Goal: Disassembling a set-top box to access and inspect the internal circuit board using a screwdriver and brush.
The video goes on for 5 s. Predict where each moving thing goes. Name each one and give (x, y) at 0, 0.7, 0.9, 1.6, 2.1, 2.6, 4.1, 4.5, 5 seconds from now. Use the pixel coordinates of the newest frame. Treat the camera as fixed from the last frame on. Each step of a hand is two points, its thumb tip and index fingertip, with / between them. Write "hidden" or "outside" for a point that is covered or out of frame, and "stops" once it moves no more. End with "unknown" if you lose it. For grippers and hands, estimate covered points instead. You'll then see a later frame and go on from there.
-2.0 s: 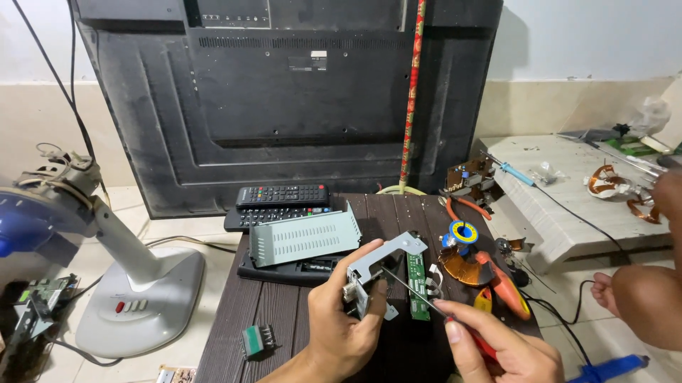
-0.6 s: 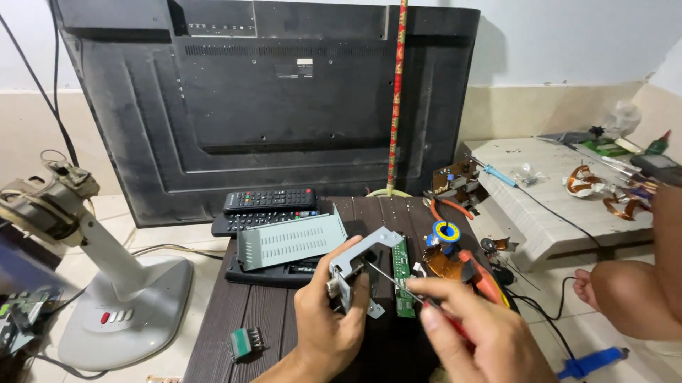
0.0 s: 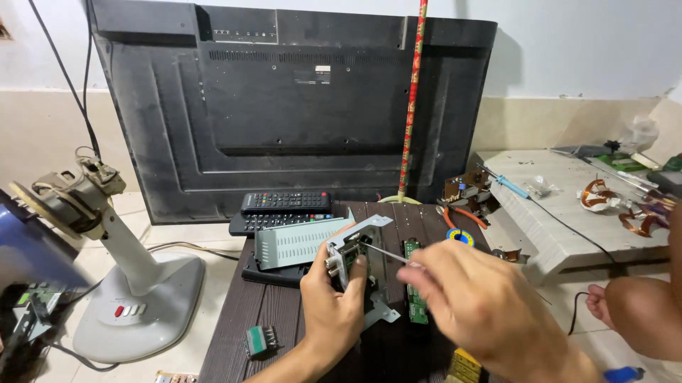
red-handled screwdriver: (407, 262) (404, 254) (391, 258) (396, 252) (378, 246) (393, 248) stops
right hand: (412, 276)/(421, 270) (400, 260)/(428, 252) (408, 277)/(399, 269) (400, 262)/(411, 256) (395, 271)/(390, 240) (393, 259)/(421, 241) (399, 260)/(421, 255) (395, 265)/(420, 256) (399, 264)/(405, 253)

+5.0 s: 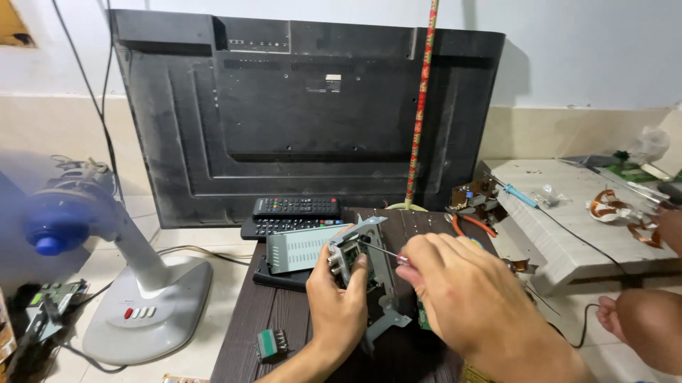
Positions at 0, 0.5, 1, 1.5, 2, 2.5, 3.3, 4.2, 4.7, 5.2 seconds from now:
red-handled screwdriver: (402, 259) (393, 258) (396, 256) (434, 283) (429, 284) (414, 274) (440, 284) (417, 279) (417, 304) (416, 307)
grey metal set-top box chassis: (368, 272) (365, 274) (366, 275) (372, 281) (386, 269) (391, 270) (386, 266) (387, 271) (395, 282) (396, 283)
green main circuit board with tuner and ports: (353, 261) (352, 259) (352, 262) (362, 274) (379, 276) (383, 278) (378, 273) (382, 285) (388, 296) (390, 297)
left hand: (362, 264)/(356, 238) (361, 263)/(354, 238) (362, 266)/(356, 242) (374, 279)/(364, 243) (388, 282)/(382, 240) (391, 282)/(385, 242) (389, 282)/(381, 237) (398, 299)/(391, 241) (393, 325)/(416, 244) (397, 330)/(414, 246)
right hand: (408, 271)/(413, 260) (404, 282)/(395, 280) (413, 280)/(400, 260) (431, 287)/(419, 278) (437, 297)/(412, 281) (443, 310)/(418, 266) (447, 302)/(429, 279) (405, 273)/(399, 262) (415, 284)/(414, 275) (423, 285)/(419, 278)

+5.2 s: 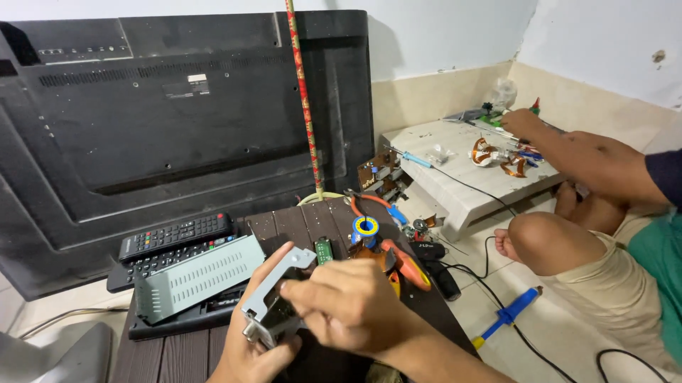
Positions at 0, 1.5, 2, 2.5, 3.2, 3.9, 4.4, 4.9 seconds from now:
red-handled screwdriver: (290, 321) (312, 316) (314, 320) (303, 278) (305, 286) (313, 283) (313, 282) (306, 269)
grey metal set-top box chassis: (279, 295) (282, 288) (282, 292) (262, 270) (257, 270) (267, 266) stops
green main circuit board with tuner and ports: (275, 313) (279, 307) (275, 314) (256, 281) (252, 281) (261, 281) (257, 282) (259, 288)
left hand: (290, 344)/(291, 250) (297, 316)/(298, 245) (301, 337)/(283, 250) (270, 299)/(263, 247) (259, 289)/(257, 234) (269, 293)/(264, 237) (267, 288)/(257, 233) (273, 294)/(259, 232)
right hand: (296, 294)/(287, 289) (295, 301)/(295, 282) (301, 305)/(290, 278) (316, 288)/(301, 270) (321, 295)/(306, 278) (322, 293)/(301, 288) (320, 295)/(301, 292) (343, 282)/(297, 240)

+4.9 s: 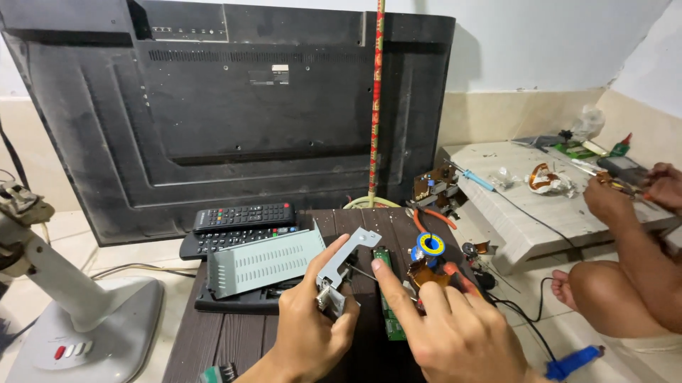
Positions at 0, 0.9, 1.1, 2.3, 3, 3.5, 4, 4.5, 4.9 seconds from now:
red-handled screwdriver: (386, 285) (373, 274) (376, 264) (386, 267) (398, 279) (399, 323) (395, 320) (371, 372) outside
grey metal set-top box chassis: (343, 270) (319, 277) (321, 275) (327, 273) (328, 272) (326, 278) (324, 276) (323, 276) (335, 285)
green main circuit board with tuner and ports: (334, 294) (315, 266) (314, 262) (320, 265) (323, 267) (321, 266) (321, 266) (319, 265) (334, 274)
left hand: (344, 302)/(343, 238) (327, 274)/(318, 225) (325, 274)/(317, 225) (330, 278)/(323, 227) (331, 280)/(329, 226) (328, 280)/(328, 229) (328, 281)/(327, 229) (325, 279)/(327, 224) (333, 283)/(341, 232)
right hand: (420, 306)/(382, 254) (369, 289)/(384, 272) (376, 267)/(402, 271) (390, 283)/(381, 261) (405, 290)/(399, 283) (411, 315)/(409, 313) (401, 325)/(397, 314) outside/(379, 370) (358, 310)/(360, 277)

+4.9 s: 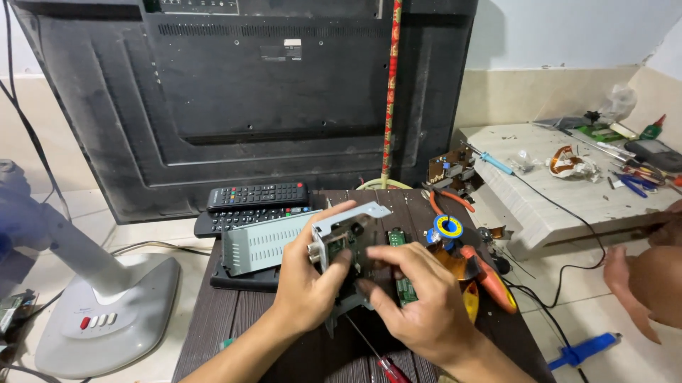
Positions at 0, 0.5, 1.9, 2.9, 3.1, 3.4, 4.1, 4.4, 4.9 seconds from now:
grey metal set-top box chassis: (346, 257) (359, 257) (333, 260) (275, 225) (285, 238) stops
green main circuit board with tuner and ports: (344, 250) (355, 262) (387, 259) (381, 264) (389, 262) (388, 263) (357, 263) (385, 277) (451, 306)
yellow-handled paintbrush: (469, 319) (469, 319) (469, 319) (469, 319) (469, 319) (469, 319) (469, 319) (486, 362) outside
left hand: (344, 260)/(352, 207) (369, 289)/(368, 210) (325, 259)/(340, 186) (288, 170)/(261, 179) (341, 199)/(345, 180) (383, 275)/(400, 244) (324, 234)/(389, 223) (341, 223)/(414, 241) (417, 254)/(479, 284)
right hand: (369, 287)/(372, 254) (357, 280)/(371, 256) (403, 273)/(414, 242) (394, 270)/(410, 245) (401, 267)/(412, 239) (399, 273)/(411, 239) (460, 306)/(500, 332) (465, 355)/(489, 353) outside/(546, 369)

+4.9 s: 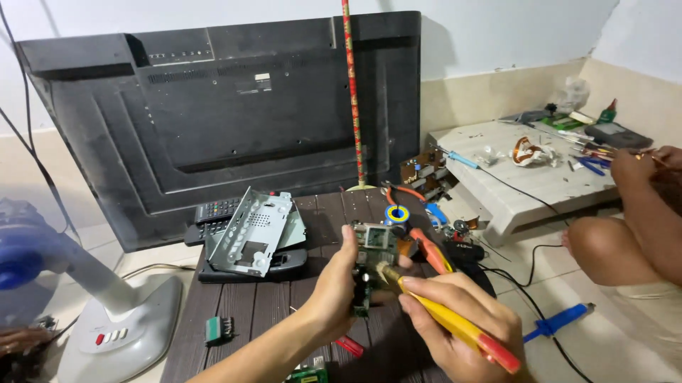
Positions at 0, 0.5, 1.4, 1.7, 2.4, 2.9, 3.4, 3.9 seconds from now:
green main circuit board with tuner and ports: (373, 264) (367, 275) (362, 280) (337, 284) (346, 284) (346, 282) (341, 285) (340, 281)
yellow-handled paintbrush: (442, 314) (472, 316) (434, 300) (392, 318) (372, 331) (350, 348) (369, 347) (351, 360)
left hand: (342, 226)/(397, 247) (342, 245)/(388, 258) (343, 245)/(361, 231) (308, 233)/(356, 220) (325, 229)/(372, 236) (327, 235)/(367, 242) (321, 233)/(356, 241) (310, 234)/(352, 239)
right hand: (417, 306)/(417, 288) (435, 299)/(439, 281) (411, 294)/(411, 270) (379, 319)/(378, 299) (362, 335)/(356, 311) (360, 350)/(347, 335) (377, 351)/(358, 331) (362, 352)/(351, 330)

